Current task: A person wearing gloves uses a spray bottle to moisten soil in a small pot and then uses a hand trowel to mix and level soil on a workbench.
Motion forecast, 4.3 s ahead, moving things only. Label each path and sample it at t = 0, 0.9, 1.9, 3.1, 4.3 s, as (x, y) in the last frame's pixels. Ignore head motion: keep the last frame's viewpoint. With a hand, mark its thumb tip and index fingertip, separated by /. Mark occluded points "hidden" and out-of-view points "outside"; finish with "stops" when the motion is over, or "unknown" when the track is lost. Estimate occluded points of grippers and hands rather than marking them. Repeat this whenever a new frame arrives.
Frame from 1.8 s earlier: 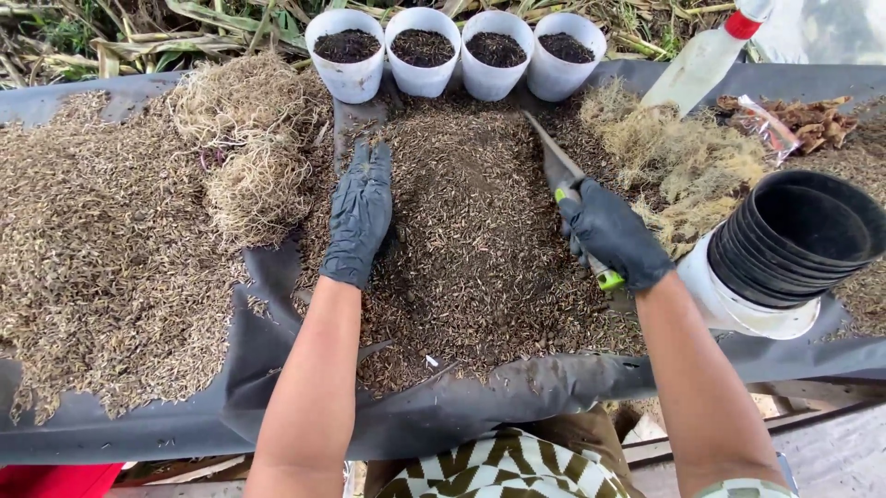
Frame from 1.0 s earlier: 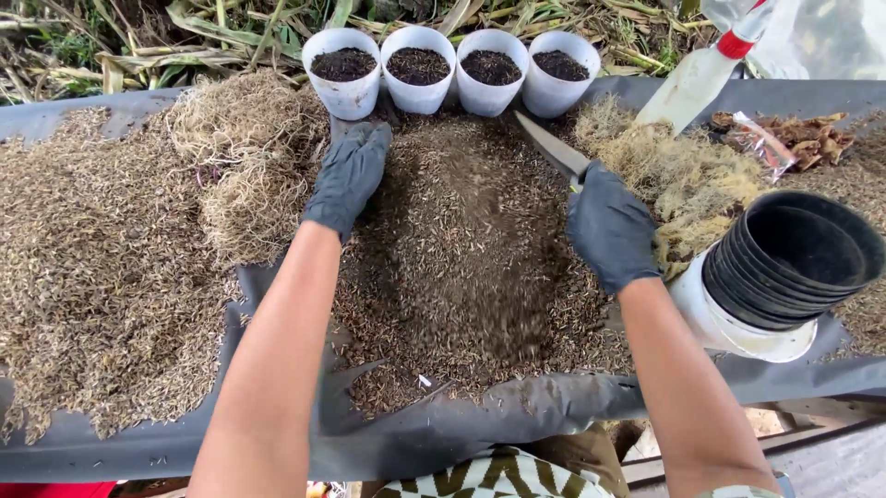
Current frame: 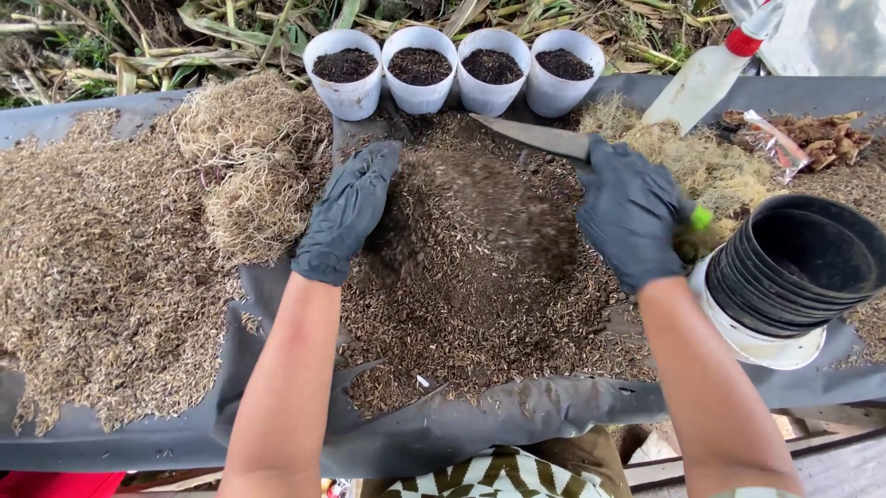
metal hand trowel with grey and green handle: (584, 149) (549, 148) (543, 137) (467, 136) (548, 369)
left hand: (393, 185)/(395, 154) (376, 197)/(372, 164) (364, 187)/(360, 153) (330, 159)/(334, 125) (379, 266)/(342, 230)
right hand: (602, 181)/(606, 147) (543, 179)/(550, 166) (538, 153)/(551, 124) (474, 147)/(460, 132) (572, 386)/(545, 351)

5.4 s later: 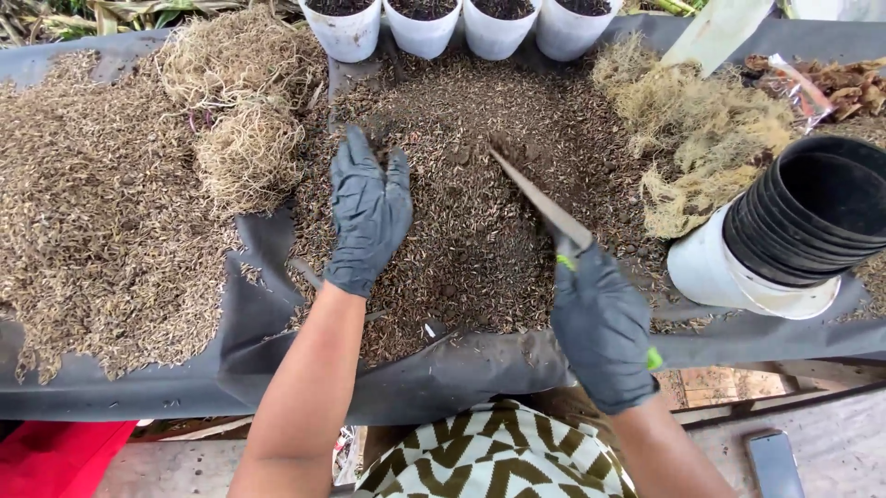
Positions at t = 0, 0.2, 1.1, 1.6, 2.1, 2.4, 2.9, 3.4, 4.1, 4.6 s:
metal hand trowel with grey and green handle: (576, 243) (540, 230) (653, 279) (580, 225) (586, 160) (633, 188) (588, 199) (635, 187) (613, 191) (609, 186)
left hand: (401, 149)/(352, 120) (416, 149)/(377, 115) (416, 180)/(361, 151) (430, 184)/(414, 162) (423, 156)/(401, 132) (400, 158)/(338, 132) (408, 156)/(382, 129) (405, 143)/(369, 108) stops
right hand: (550, 257)/(576, 263) (520, 244)/(550, 261) (658, 323)/(657, 326) (565, 236)/(566, 259) (581, 186)/(594, 183) (610, 203)/(639, 202) (561, 218)/(581, 217) (636, 178)/(646, 178) (605, 205)/(619, 209) (588, 200)/(605, 209)

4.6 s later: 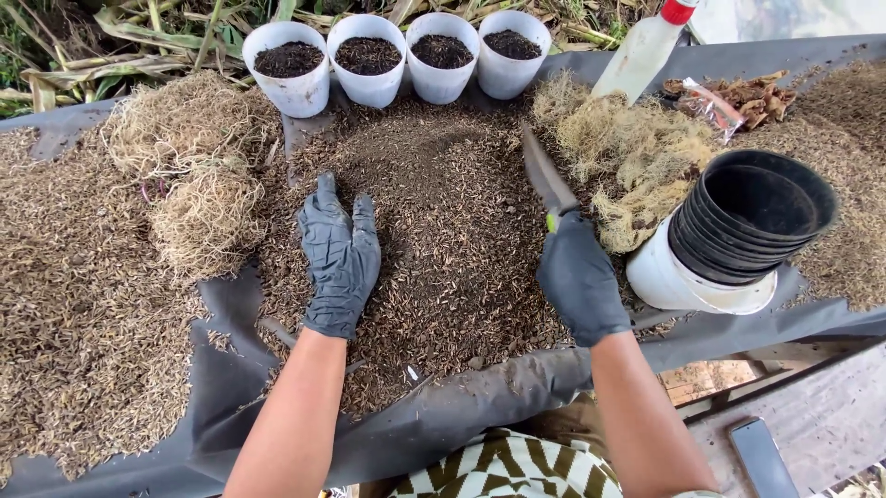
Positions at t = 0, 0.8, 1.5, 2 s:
metal hand trowel with grey and green handle: (563, 212) (540, 247) stops
right hand: (546, 227)/(563, 233) (531, 149)/(527, 160) (637, 73)/(629, 118) (560, 253)/(555, 266)

